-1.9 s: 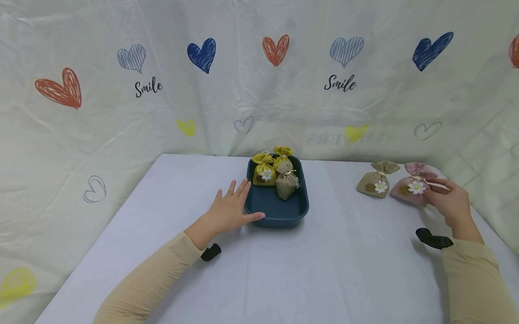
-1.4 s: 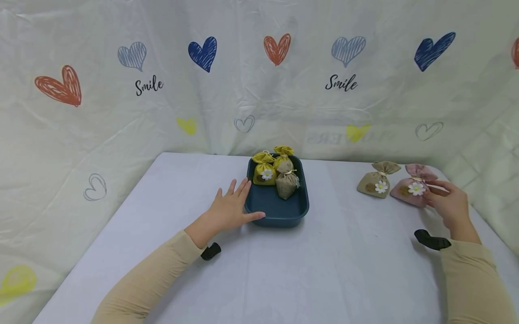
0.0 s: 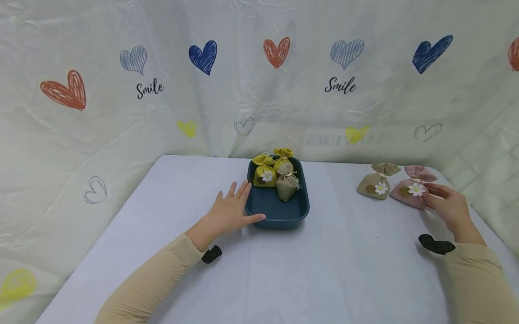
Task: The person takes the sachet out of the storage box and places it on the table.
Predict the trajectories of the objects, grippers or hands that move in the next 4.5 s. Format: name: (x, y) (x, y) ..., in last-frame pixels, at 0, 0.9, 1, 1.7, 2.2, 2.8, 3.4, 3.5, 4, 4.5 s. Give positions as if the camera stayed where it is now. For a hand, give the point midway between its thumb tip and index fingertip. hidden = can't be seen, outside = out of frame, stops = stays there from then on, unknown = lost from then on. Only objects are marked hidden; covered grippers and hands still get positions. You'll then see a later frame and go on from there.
right hand: (435, 191) (449, 192) (452, 191) (437, 185) (420, 177) (395, 178) (370, 176) (366, 176) (348, 178) (329, 180)

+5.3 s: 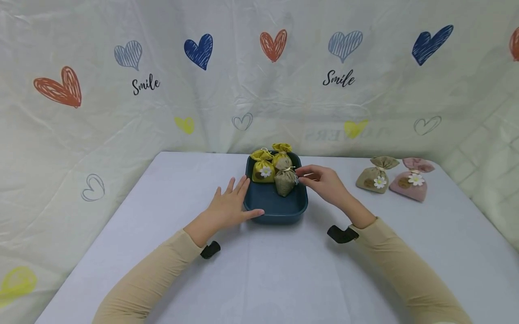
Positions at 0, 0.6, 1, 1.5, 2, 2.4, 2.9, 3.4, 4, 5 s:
right hand: (305, 176) (300, 170) (298, 167) (295, 168) (296, 168) (295, 169) (295, 172) stops

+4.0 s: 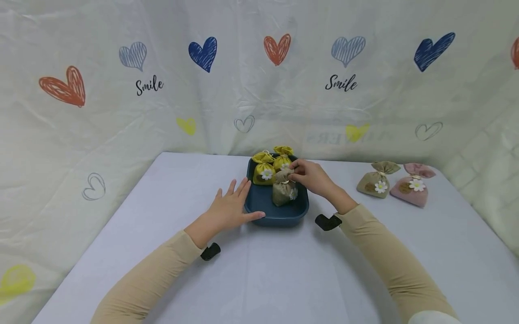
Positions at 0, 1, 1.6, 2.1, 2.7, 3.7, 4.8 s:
beige sachet with white flower: (283, 189) (283, 190) (281, 185) (283, 180) (291, 178) (315, 183) (345, 190)
right hand: (295, 174) (296, 177) (295, 175) (299, 169) (309, 164) (334, 169) (368, 177)

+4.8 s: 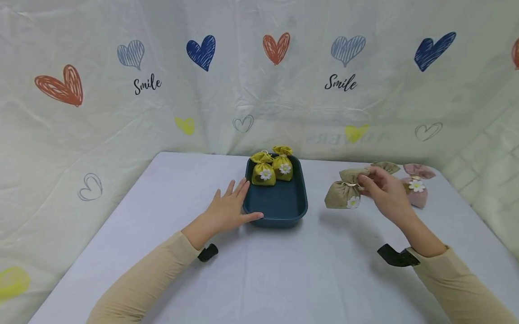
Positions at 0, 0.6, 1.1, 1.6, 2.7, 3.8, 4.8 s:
beige sachet with white flower: (345, 191) (360, 191) (375, 191) (395, 190) (435, 194) (455, 194) (450, 198)
right hand: (367, 177) (384, 180) (401, 179) (425, 178) (470, 182) (497, 180) (490, 188)

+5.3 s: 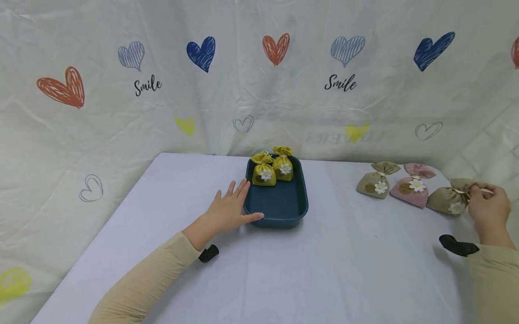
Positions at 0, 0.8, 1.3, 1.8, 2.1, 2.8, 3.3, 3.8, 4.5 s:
right hand: (493, 186) (506, 188) (500, 181) (483, 176) (467, 170) (430, 164) (404, 163) (381, 161) (357, 156)

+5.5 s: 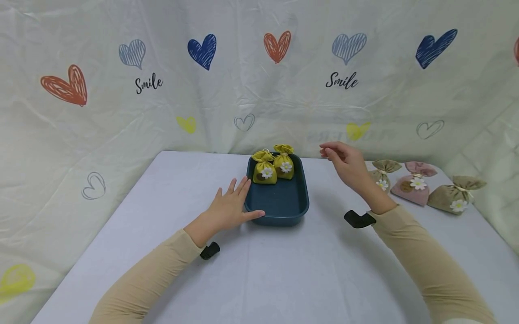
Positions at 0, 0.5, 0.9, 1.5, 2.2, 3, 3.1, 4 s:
right hand: (330, 149) (320, 143) (307, 143) (290, 146) (279, 150) (276, 159) (276, 160) (276, 171)

